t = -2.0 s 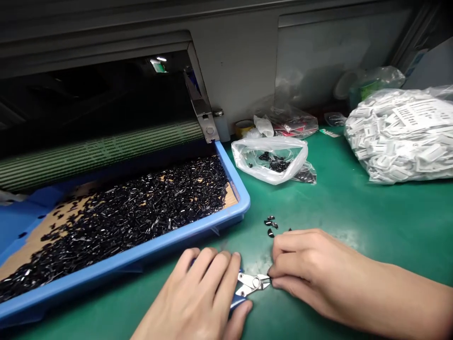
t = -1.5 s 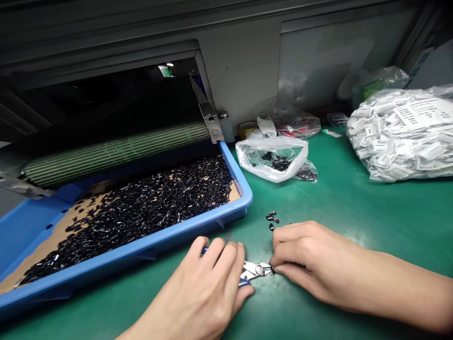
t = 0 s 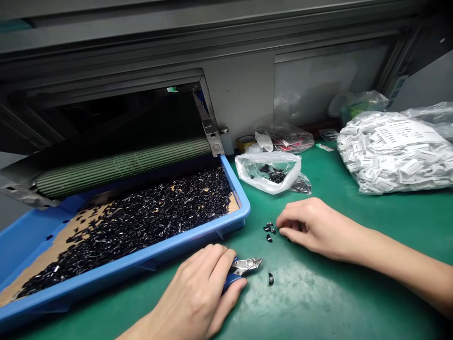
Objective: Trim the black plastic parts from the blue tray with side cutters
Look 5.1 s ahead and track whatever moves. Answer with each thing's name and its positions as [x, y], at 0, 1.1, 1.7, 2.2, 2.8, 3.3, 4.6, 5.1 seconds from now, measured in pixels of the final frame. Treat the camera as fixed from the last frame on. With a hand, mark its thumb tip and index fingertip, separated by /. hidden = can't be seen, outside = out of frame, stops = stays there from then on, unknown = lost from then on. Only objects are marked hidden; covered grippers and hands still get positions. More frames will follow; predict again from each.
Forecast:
blue-handled side cutters: [240, 268] [243, 265] [247, 268] [249, 266] [253, 267] [247, 251] [259, 268] [261, 265]
small black plastic part: [269, 238] [268, 260] [267, 262] [271, 261] [280, 271] stops
small black plastic part: hidden hidden hidden hidden [287, 245] [283, 249] [285, 262] [286, 264]
left hand: [239, 277]/[240, 260] [243, 275]/[244, 248] [248, 276]/[247, 254] [247, 276]/[241, 260] [250, 276]/[241, 267] [246, 259]/[240, 251] [261, 277]/[253, 261] [263, 276]/[249, 263]
right hand: [283, 229]/[278, 233] [271, 261]/[270, 262] [270, 262]/[270, 271] [273, 259]/[272, 268] [292, 249]/[284, 254] [282, 251]/[278, 252] [286, 258]/[287, 271] [284, 256]/[286, 271]

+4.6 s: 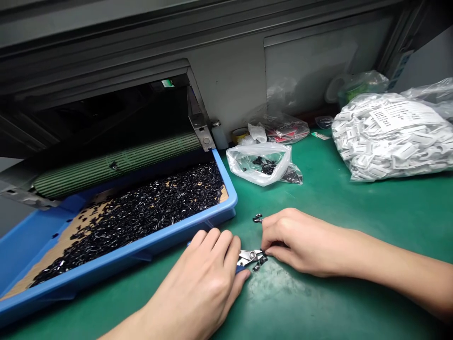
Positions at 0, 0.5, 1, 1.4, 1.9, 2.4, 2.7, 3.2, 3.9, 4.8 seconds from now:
blue-handled side cutters: [244, 259] [246, 256] [236, 252] [236, 247] [242, 248] [243, 256] [245, 260] [247, 258] [236, 257] [237, 249]
small black plastic part: [262, 222] [262, 222] [262, 222] [263, 225] [264, 236] [262, 248] [263, 252] stops
small black plastic part: [256, 220] [256, 220] [256, 220] [256, 220] [256, 220] [256, 220] [256, 220] [256, 220] hidden [259, 238]
left hand: [245, 268]/[239, 253] [247, 266]/[235, 254] [235, 264]/[226, 260] [232, 258]/[233, 246] [240, 256]/[238, 241] [242, 266]/[240, 249] [244, 270]/[237, 254] [245, 267]/[234, 262] [233, 266]/[228, 257] [235, 256]/[234, 238]
right hand: [271, 249]/[271, 261] [270, 247]/[270, 260] [268, 217]/[268, 221] [268, 226]/[262, 230] [265, 236]/[259, 240] [264, 247]/[261, 254] [268, 250]/[268, 262] [269, 248]/[267, 261] [261, 232]/[264, 237] [264, 237]/[262, 242]

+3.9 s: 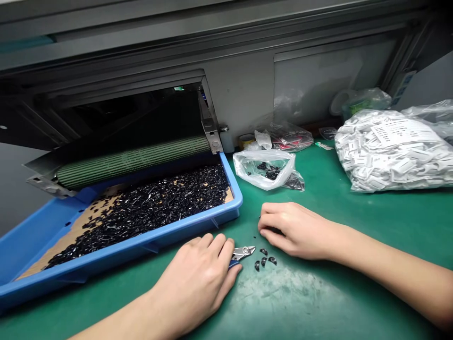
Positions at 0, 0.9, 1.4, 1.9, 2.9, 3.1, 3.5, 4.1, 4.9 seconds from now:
blue-handled side cutters: [239, 254] [239, 246] [244, 247] [248, 246] [247, 244] [247, 245] [249, 248] [253, 246] [218, 254]
small black plastic part: hidden [261, 238] [262, 241] [262, 243] [265, 248] [265, 248] [265, 248] hidden hidden
small black plastic part: [262, 217] [262, 217] [262, 217] [262, 224] [263, 238] [264, 240] [266, 242] [266, 243] hidden
left hand: [235, 262]/[230, 254] [238, 253]/[237, 236] [243, 256]/[243, 234] [245, 254]/[238, 243] [245, 254]/[241, 240] [246, 254]/[242, 241] [248, 256]/[240, 253] [250, 253]/[239, 252] [222, 269]/[223, 245]
right hand: [263, 232]/[266, 238] [266, 237]/[264, 242] [265, 240]/[266, 247] [266, 240]/[274, 250] [265, 240]/[260, 242] [265, 243]/[261, 245] [270, 241]/[265, 248] [273, 240]/[270, 249] [259, 250]/[262, 254]

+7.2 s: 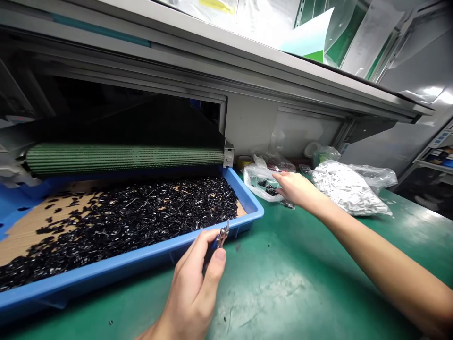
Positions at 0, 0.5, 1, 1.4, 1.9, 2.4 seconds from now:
blue-handled side cutters: [218, 243] [218, 242] [218, 240] [227, 253] [156, 192] [183, 210]
right hand: [275, 192]/[270, 192] [257, 202]/[255, 193] [257, 224]/[244, 207] [263, 324]/[243, 268] outside outside/[204, 313]

